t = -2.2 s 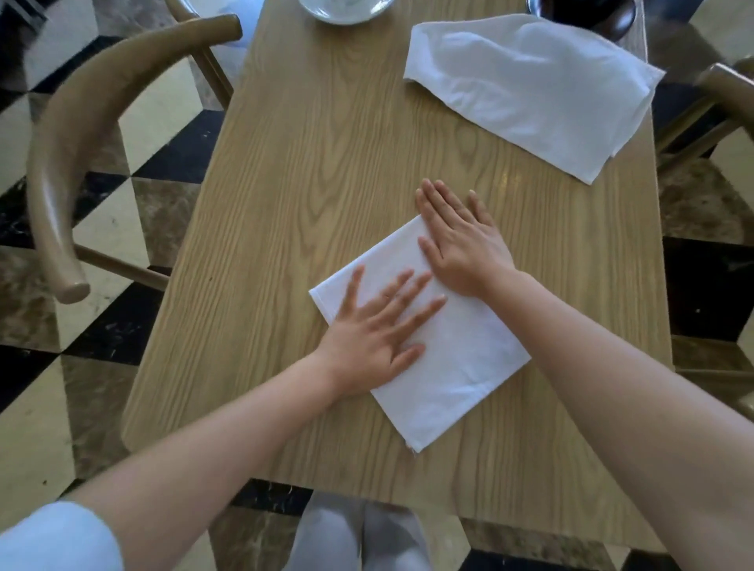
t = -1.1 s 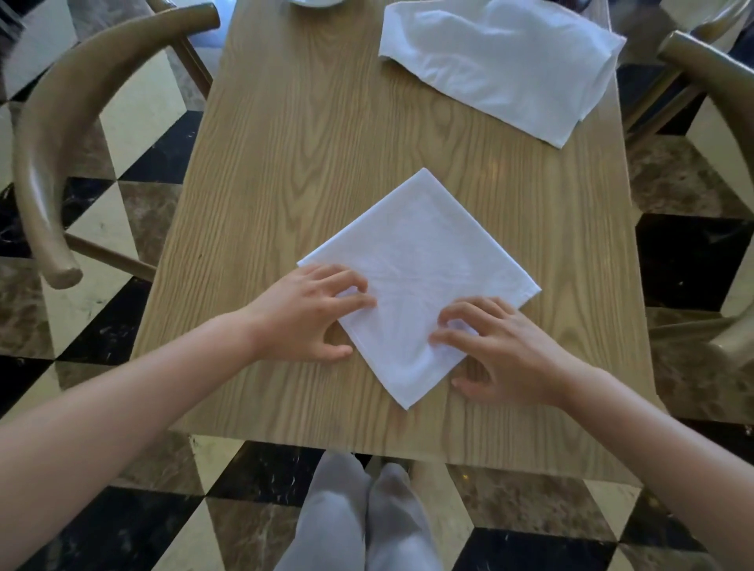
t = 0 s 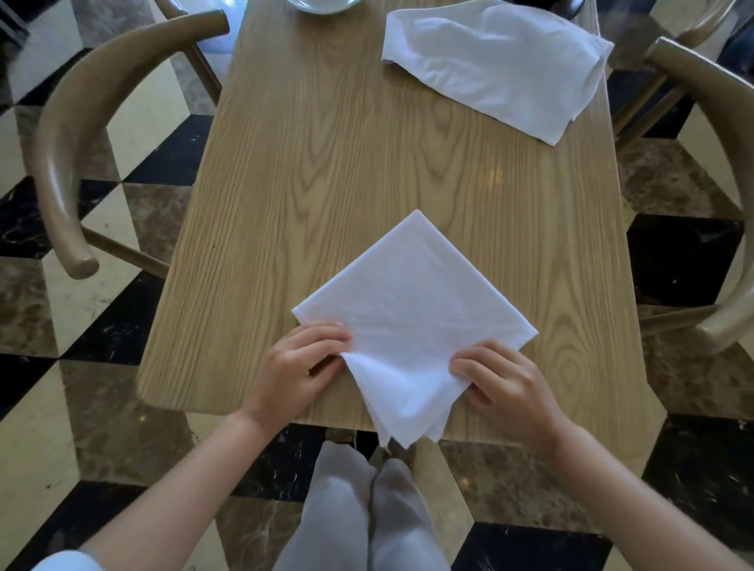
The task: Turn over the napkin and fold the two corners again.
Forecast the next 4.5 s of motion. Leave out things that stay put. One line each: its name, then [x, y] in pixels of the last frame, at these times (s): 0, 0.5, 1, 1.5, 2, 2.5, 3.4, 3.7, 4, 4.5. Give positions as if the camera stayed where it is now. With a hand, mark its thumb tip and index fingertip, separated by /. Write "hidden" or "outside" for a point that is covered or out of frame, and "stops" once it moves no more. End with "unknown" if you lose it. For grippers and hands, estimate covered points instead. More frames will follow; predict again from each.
white cloth napkin: [415, 320] [416, 288] [416, 291] [414, 292] [414, 295] [416, 298] [428, 300] [407, 303] [399, 302] [399, 302]
left hand: [344, 352]/[347, 347] [355, 284]/[357, 283] [349, 286]/[347, 292] [348, 287]/[342, 294] [384, 277]/[383, 238] [443, 292]/[448, 246] [418, 264]/[417, 214] [366, 248]/[365, 225] [320, 309]/[310, 317] [318, 309]/[303, 326]
right hand: [459, 366]/[459, 368] [478, 295]/[472, 296] [466, 284]/[467, 292] [467, 287]/[483, 299] [465, 296]/[485, 313] [501, 323]/[508, 318] [461, 290]/[485, 245] [404, 268]/[411, 227] [409, 271]/[400, 231] [398, 267]/[403, 226]

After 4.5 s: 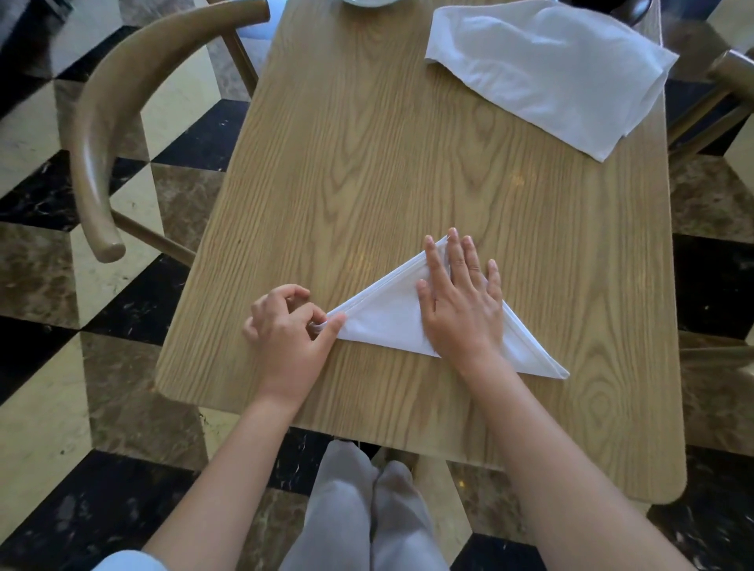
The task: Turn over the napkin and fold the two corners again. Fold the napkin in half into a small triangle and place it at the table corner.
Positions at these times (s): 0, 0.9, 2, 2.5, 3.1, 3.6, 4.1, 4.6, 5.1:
white cloth napkin: [424, 316] [430, 316] [455, 308] [462, 306] [459, 298] [426, 315] [420, 316] [427, 302] [417, 300]
left hand: [340, 315]/[324, 331] [403, 321]/[388, 265] [472, 288]/[450, 236] [482, 280]/[452, 234] [428, 189]/[438, 256] [424, 244]/[436, 240] [441, 242]/[429, 250] [432, 250]/[437, 232] [427, 255]/[431, 238]
right hand: [426, 279]/[434, 236] [426, 278]/[444, 227] [576, 309]/[551, 310] [545, 286]/[549, 283] [554, 282]/[553, 280] [471, 301]/[453, 300] [472, 296]/[461, 292] [406, 335]/[392, 343] [392, 329]/[389, 321]

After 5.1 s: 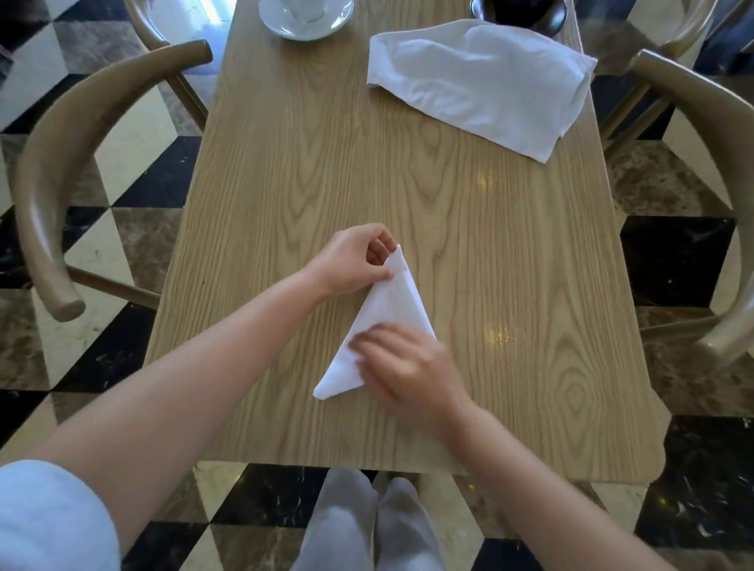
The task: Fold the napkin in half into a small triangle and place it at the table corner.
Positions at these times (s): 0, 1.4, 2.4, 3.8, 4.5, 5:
white cloth napkin: [386, 318] [384, 333] [401, 325] [303, 230] [290, 80] [301, 56]
left hand: [391, 272]/[393, 255] [392, 352]/[370, 290] [412, 320]/[377, 277] [329, 287]/[327, 242] [325, 137]/[324, 93] [328, 112]/[331, 70]
right hand: [364, 352]/[360, 343] [413, 346]/[417, 295] [416, 349]/[420, 300] [389, 205]/[397, 171] [376, 156]/[385, 123] [376, 155]/[385, 120]

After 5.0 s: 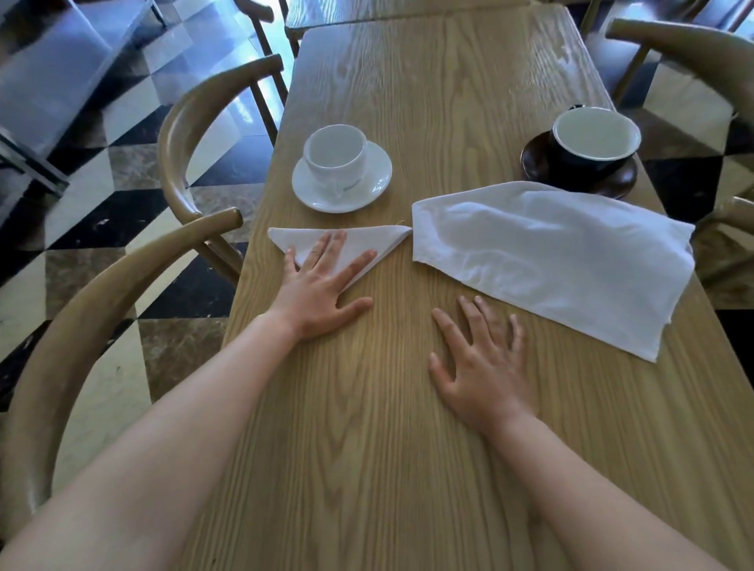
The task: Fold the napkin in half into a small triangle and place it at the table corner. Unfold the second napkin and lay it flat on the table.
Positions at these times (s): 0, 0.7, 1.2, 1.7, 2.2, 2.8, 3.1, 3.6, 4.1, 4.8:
white cloth napkin: [560, 255] [560, 255] [561, 295] [591, 557] outside hidden hidden hidden hidden outside
left hand: [370, 296]/[371, 247] [362, 451]/[338, 396] [359, 449]/[335, 393] outside/[354, 499] outside unknown
right hand: [431, 352]/[437, 305] [443, 350]/[445, 308] [522, 358]/[525, 323] outside outside unknown

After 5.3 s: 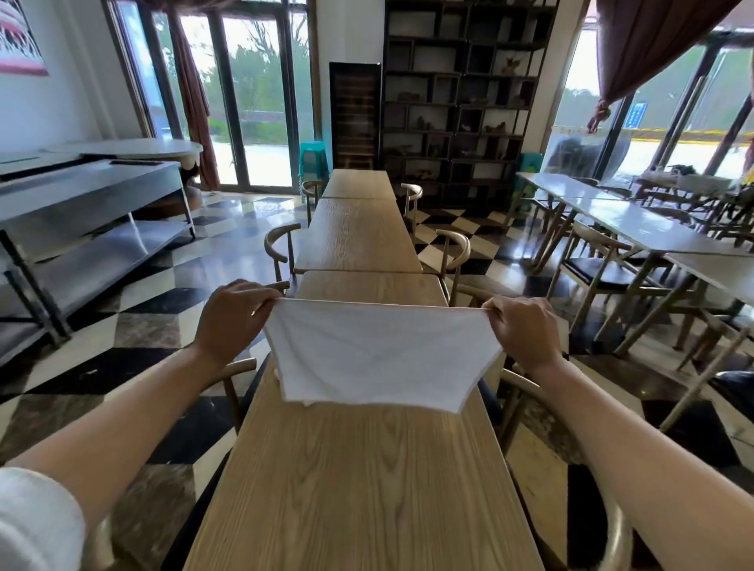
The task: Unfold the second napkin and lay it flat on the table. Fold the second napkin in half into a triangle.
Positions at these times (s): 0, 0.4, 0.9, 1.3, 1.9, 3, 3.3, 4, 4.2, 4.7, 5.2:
white cloth napkin: [379, 353] [390, 452] [391, 526] [390, 542] [385, 547] [385, 547] [385, 547] [385, 547] [387, 547] [387, 549] [366, 568]
left hand: [270, 300]/[276, 299] [288, 499]/[286, 507] outside outside outside [292, 518]/[281, 485] [368, 486]/[369, 456] [315, 458]/[304, 433] [376, 519]/[374, 485] [401, 560]/[399, 517] [361, 552]/[365, 559]
right hand: [488, 308]/[489, 315] [493, 508]/[492, 507] outside outside outside [456, 521]/[473, 495] [374, 491]/[378, 460] [460, 456]/[484, 434] [470, 465]/[477, 460] [474, 489]/[468, 459] outside/[382, 529]

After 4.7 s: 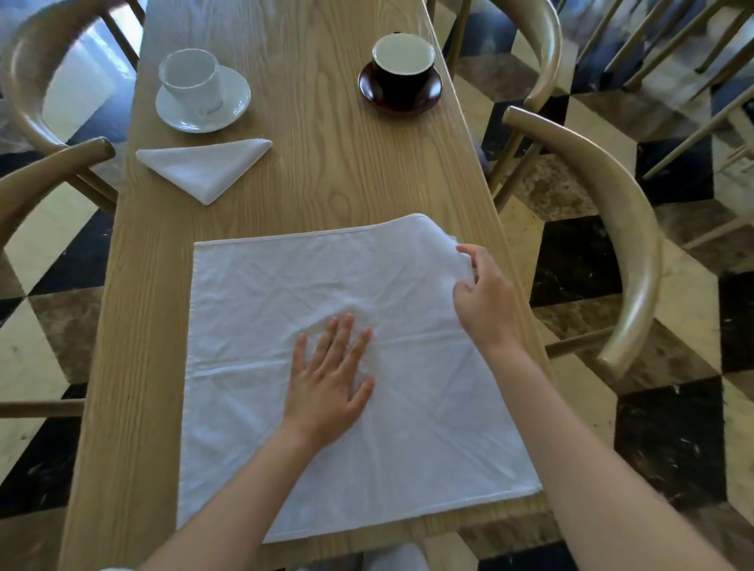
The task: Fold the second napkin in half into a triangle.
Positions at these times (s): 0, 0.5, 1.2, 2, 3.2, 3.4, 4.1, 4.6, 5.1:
white cloth napkin: [351, 365] [329, 384] [317, 400] [308, 410] [304, 409] [299, 415] [300, 422] [311, 419] [311, 419]
left hand: [370, 374]/[365, 327] [314, 383]/[322, 385] [283, 430]/[287, 420] [231, 534]/[232, 526] [379, 483]/[379, 424] [505, 510]/[514, 455] [368, 394]/[370, 342] [301, 324]/[272, 286] [235, 250]/[193, 230]
right hand: [468, 282]/[461, 244] [373, 402]/[335, 365] [437, 453]/[435, 395] [533, 494]/[529, 488] [530, 509]/[514, 488] [525, 513]/[511, 488] [484, 452]/[469, 416] [357, 402]/[365, 356] [355, 400]/[364, 354]

